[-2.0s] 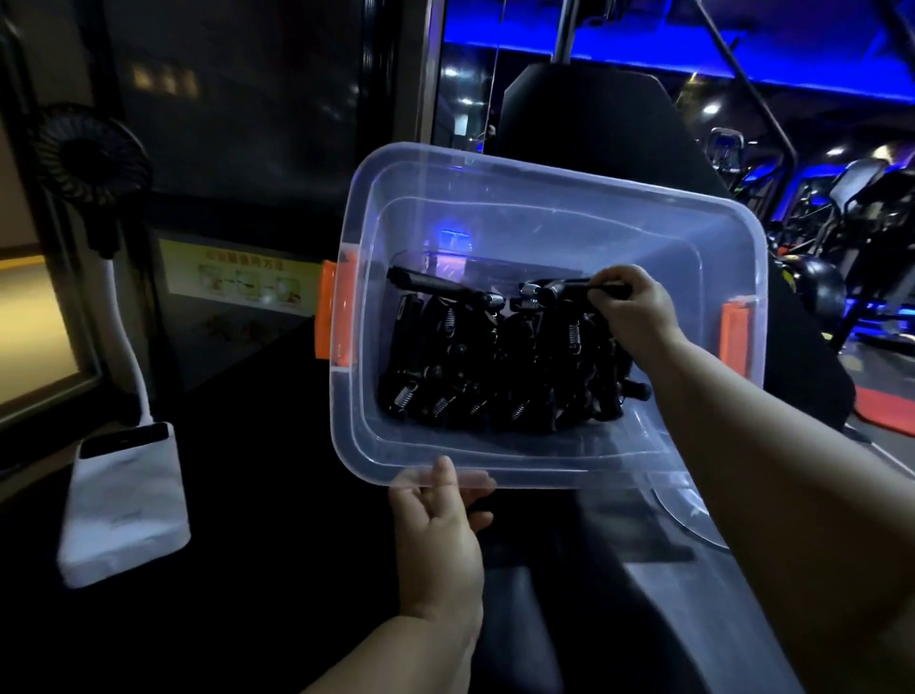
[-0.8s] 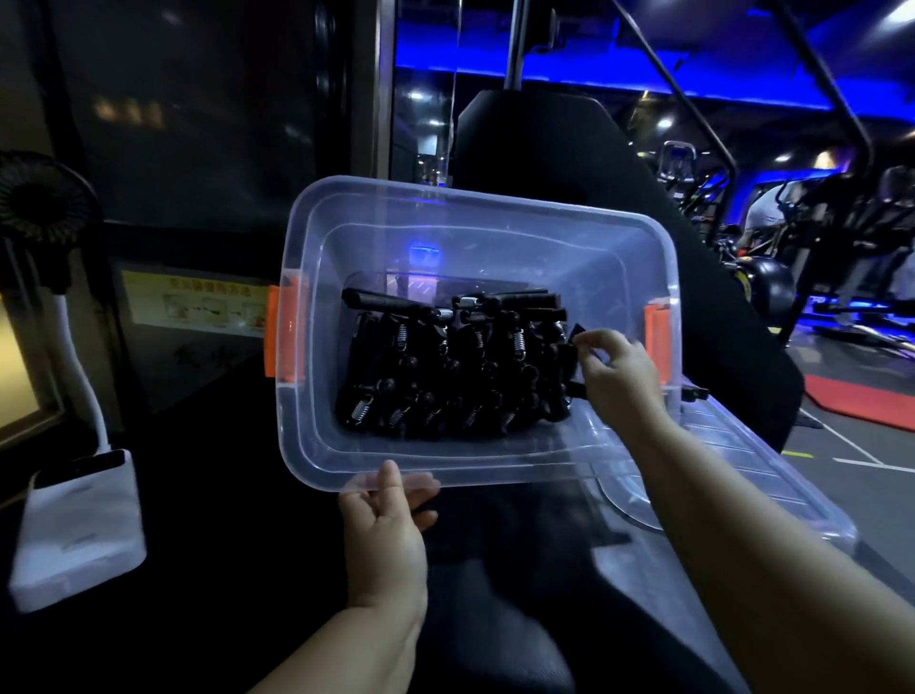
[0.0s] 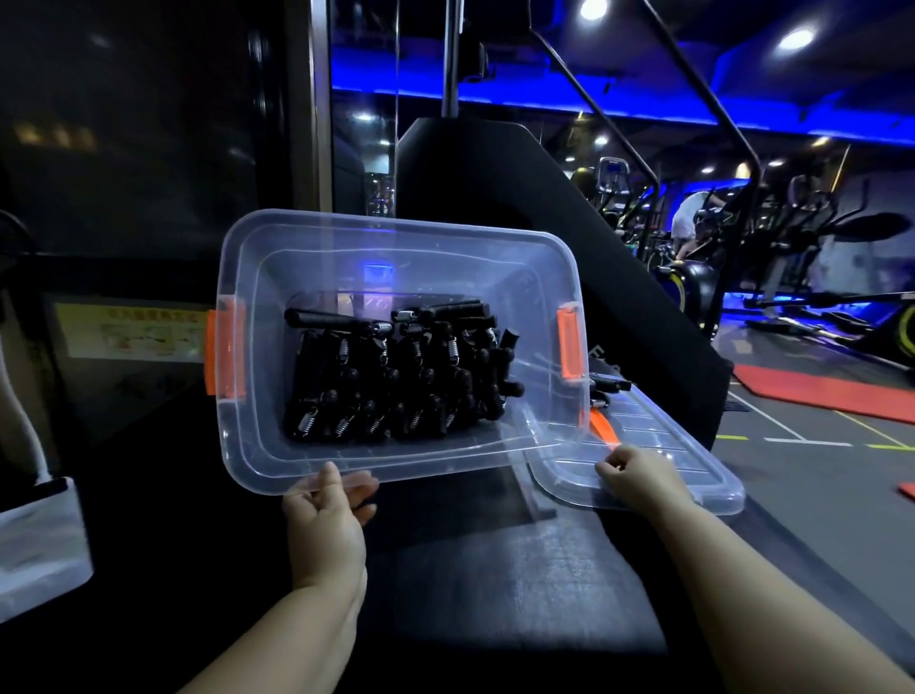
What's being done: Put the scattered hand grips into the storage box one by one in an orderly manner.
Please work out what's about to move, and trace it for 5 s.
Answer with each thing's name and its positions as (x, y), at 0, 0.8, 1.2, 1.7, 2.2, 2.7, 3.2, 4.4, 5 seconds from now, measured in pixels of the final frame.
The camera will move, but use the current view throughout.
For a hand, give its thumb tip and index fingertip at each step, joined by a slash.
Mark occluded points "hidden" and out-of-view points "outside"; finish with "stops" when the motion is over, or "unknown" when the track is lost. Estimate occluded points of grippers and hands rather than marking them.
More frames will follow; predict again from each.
clear box lid with orange handle: (629, 446) (656, 475) (680, 501) (697, 528) (687, 530) stops
black hand grip: (606, 381) (606, 381) (606, 381) (606, 381) (606, 381) (623, 423) (626, 426) (617, 375) (415, 321)
right hand: (604, 465)/(604, 477) (623, 503)/(643, 518) (630, 526)/(666, 548) (644, 550)/(698, 588) (636, 483)/(661, 498) (613, 403)/(642, 407) (582, 408)/(623, 405) (635, 366)/(640, 362) (448, 332)/(456, 315)

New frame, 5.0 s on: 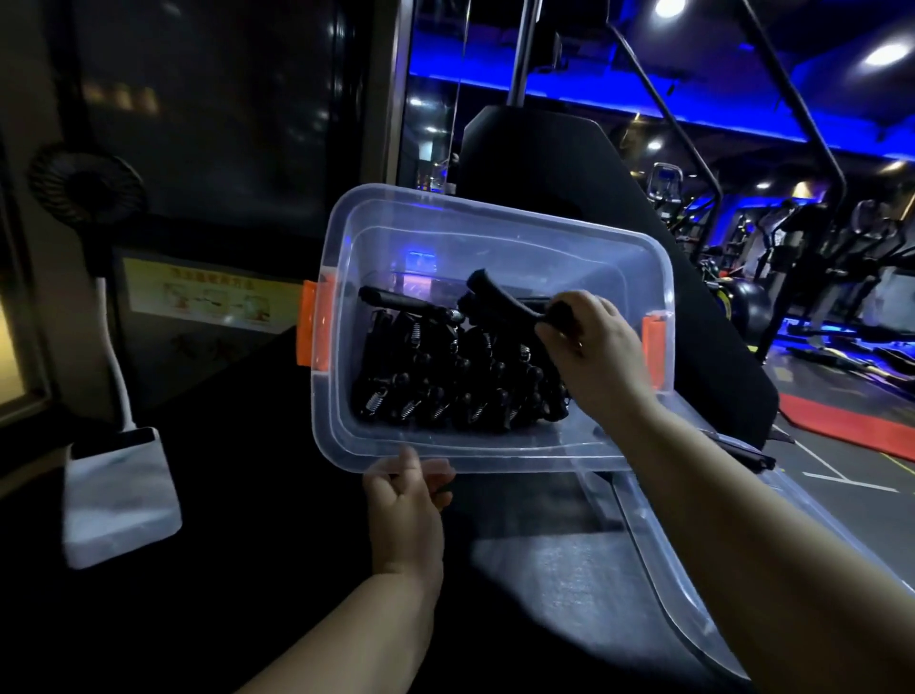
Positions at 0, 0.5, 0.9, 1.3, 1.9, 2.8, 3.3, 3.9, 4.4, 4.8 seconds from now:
black hand grip: (522, 312) (434, 284) (411, 290) stops
black hand grip: (670, 457) (670, 457) (670, 457) (670, 457) (670, 457) (670, 457) (673, 463) (698, 506) (701, 518) (711, 525)
right hand: (540, 327)/(548, 310) (455, 291)/(455, 280) (430, 298)/(433, 283) (436, 290)/(433, 279) (464, 303)/(473, 285) (690, 424)/(682, 445) (639, 455)/(665, 466) (655, 495)/(714, 518) (680, 520)/(732, 528) (704, 521)/(719, 507)

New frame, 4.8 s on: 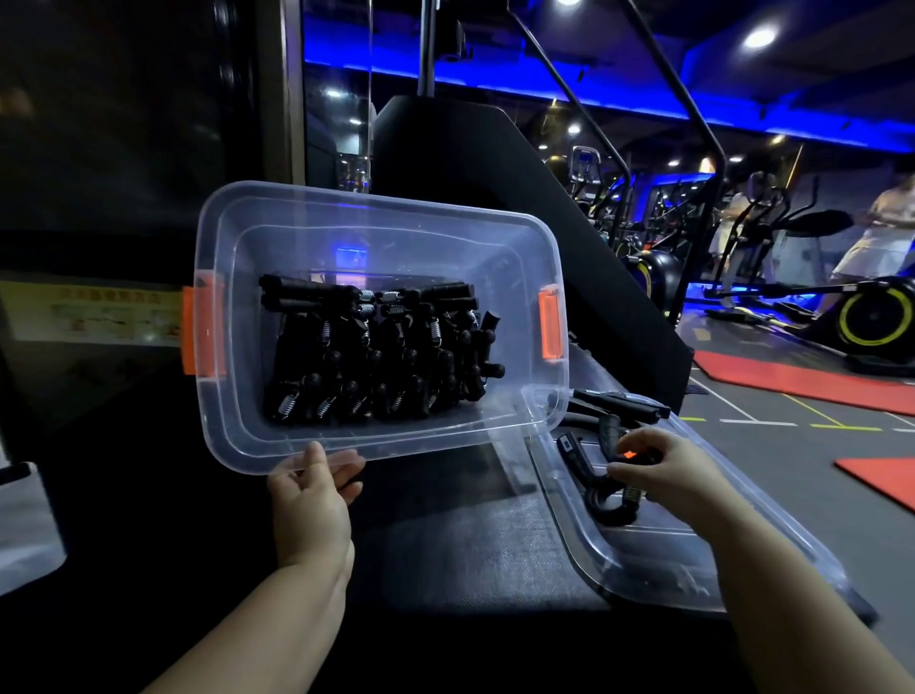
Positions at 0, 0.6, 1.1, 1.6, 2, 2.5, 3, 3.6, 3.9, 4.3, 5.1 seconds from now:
black hand grip: (603, 475) (610, 482) (579, 476) (555, 483) (539, 468) (460, 296) (418, 271) (414, 283) stops
right hand: (603, 473)/(614, 458) (637, 502)/(615, 471) (580, 461)/(569, 445) (553, 467)/(539, 438) (528, 456)/(531, 428) (446, 313)/(458, 284) (415, 281)/(411, 264) (399, 287)/(398, 275) (395, 289)/(392, 276) (400, 294)/(404, 272) (594, 369)/(594, 361)

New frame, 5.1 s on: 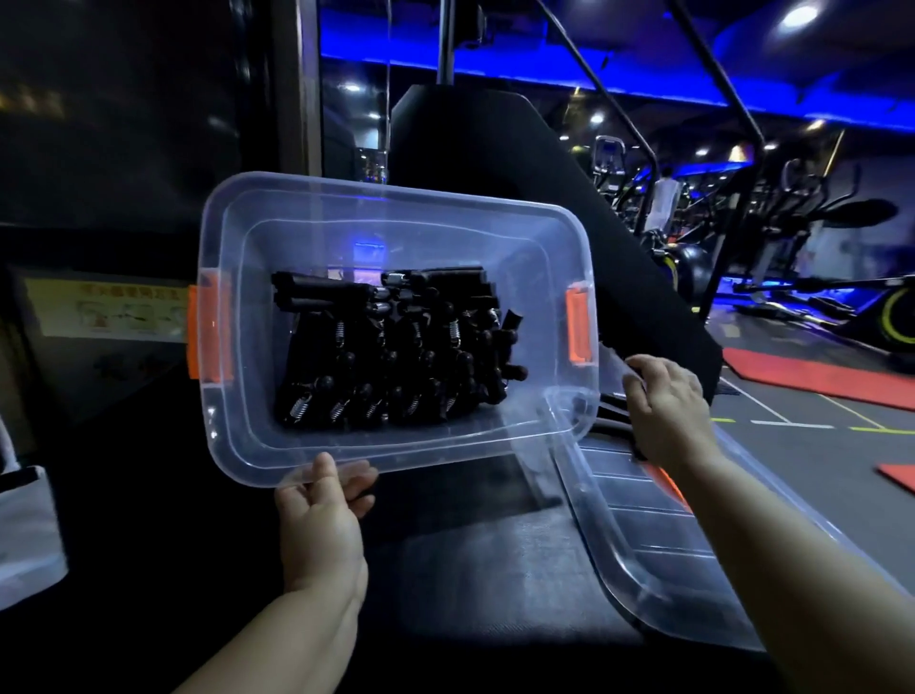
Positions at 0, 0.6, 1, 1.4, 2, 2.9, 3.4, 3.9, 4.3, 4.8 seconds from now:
black hand grip: (650, 408) (644, 410) (652, 416) (660, 449) (657, 480) (641, 498) (634, 494) (563, 455) (475, 433) (433, 431)
right hand: (627, 373)/(627, 364) (645, 420)/(652, 413) (672, 418)/(679, 422) (645, 476)/(664, 473) (688, 467)/(662, 441) (665, 518)/(665, 497) (659, 519)/(670, 497) (580, 492)/(586, 475) (487, 450)/(518, 447) (455, 433)/(480, 425)

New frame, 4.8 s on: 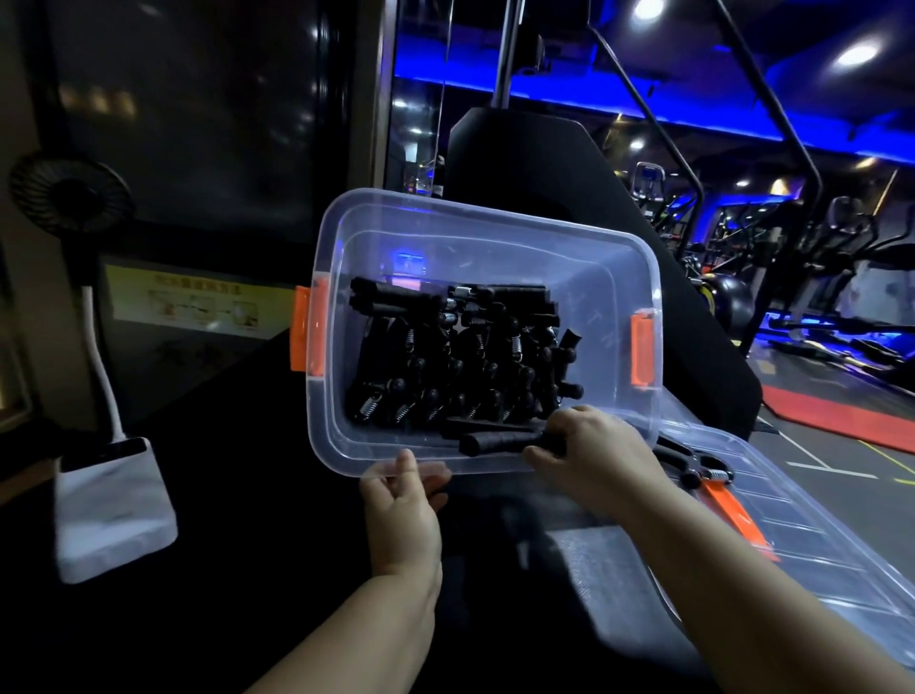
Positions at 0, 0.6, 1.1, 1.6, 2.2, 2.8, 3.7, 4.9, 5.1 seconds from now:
black hand grip: (508, 439) (492, 406) (420, 298) (399, 286) (400, 287) (414, 290) stops
black hand grip: (691, 464) (691, 464) (691, 464) (691, 464) (691, 464) (691, 464) (676, 452) (718, 370) (645, 373)
right hand: (525, 443)/(547, 438) (507, 414)/(500, 398) (445, 305)/(446, 288) (421, 286)/(429, 276) (426, 282)/(444, 279) (470, 330)/(484, 310) (673, 469)/(677, 455) (708, 399)/(697, 360) (638, 401)/(622, 366)

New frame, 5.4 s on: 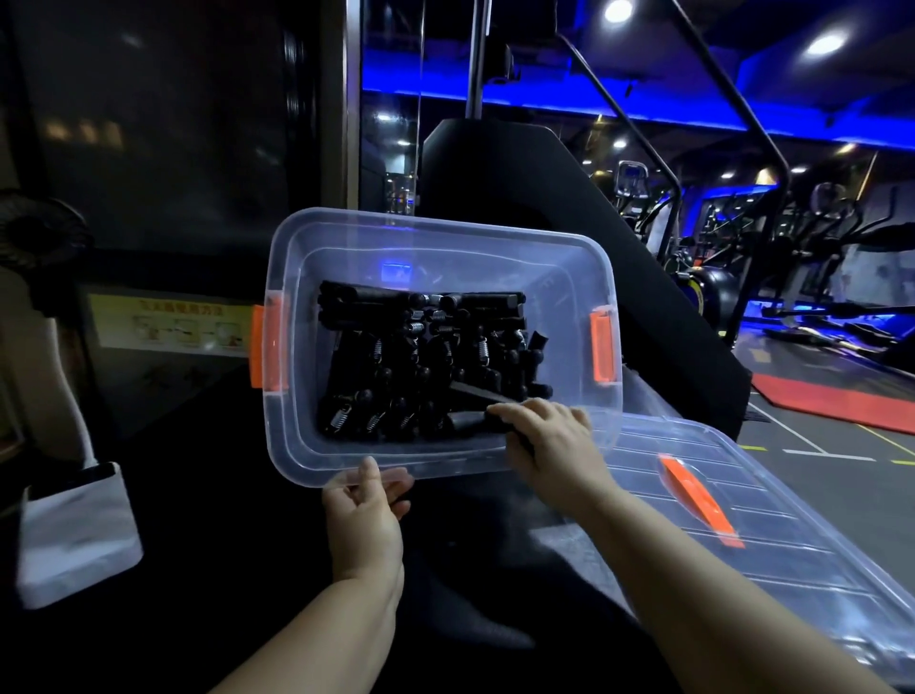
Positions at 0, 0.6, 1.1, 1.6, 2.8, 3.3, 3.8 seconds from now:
black hand grip: (493, 408) (442, 437) (444, 438) (460, 438) stops
left hand: (360, 458)/(368, 464) (359, 460)/(366, 466) (359, 460)/(367, 467) (357, 461)/(367, 467) (343, 463)/(355, 472) (294, 411)/(276, 439) (290, 319)/(263, 325)
right hand: (512, 434)/(492, 411) (451, 432)/(440, 423) (450, 425)/(456, 411) (569, 389)/(593, 365) (611, 409)/(618, 396) (682, 404)/(654, 405) (608, 396)/(639, 384)

